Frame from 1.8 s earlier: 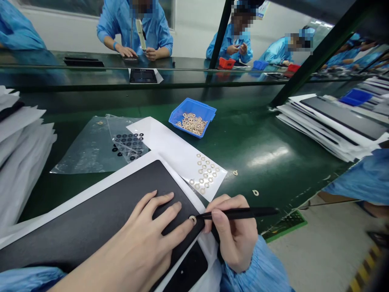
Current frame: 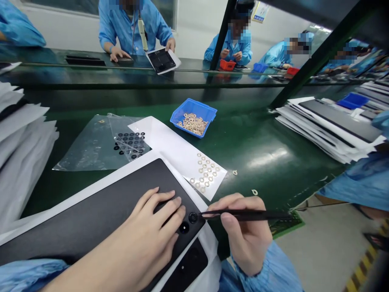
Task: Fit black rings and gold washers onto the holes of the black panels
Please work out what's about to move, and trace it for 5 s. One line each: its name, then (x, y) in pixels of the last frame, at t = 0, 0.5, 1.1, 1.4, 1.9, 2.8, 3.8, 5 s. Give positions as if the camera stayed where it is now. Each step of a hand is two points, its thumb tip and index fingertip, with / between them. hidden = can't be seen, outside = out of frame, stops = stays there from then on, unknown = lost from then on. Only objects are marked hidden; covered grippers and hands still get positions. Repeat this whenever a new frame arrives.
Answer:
black tweezers: (246, 215) (240, 227) (240, 233) (244, 233) (247, 226) (234, 204) (126, 138) (130, 131)
clear plastic sheet of black rings: (129, 142) (129, 142) (129, 142) (129, 142) (129, 142) (129, 142) (118, 138) (117, 135)
left hand: (173, 225)/(188, 214) (174, 228)/(188, 216) (177, 227)/(189, 213) (174, 230)/(187, 215) (175, 230)/(187, 215) (174, 229)/(187, 216) (112, 165)/(108, 171) unknown
right hand: (226, 214)/(233, 212) (215, 223)/(222, 221) (213, 224)/(221, 223) (219, 224)/(225, 223) (225, 217)/(231, 218) (220, 196)/(215, 194) (121, 148)/(131, 154) (131, 139)/(135, 138)

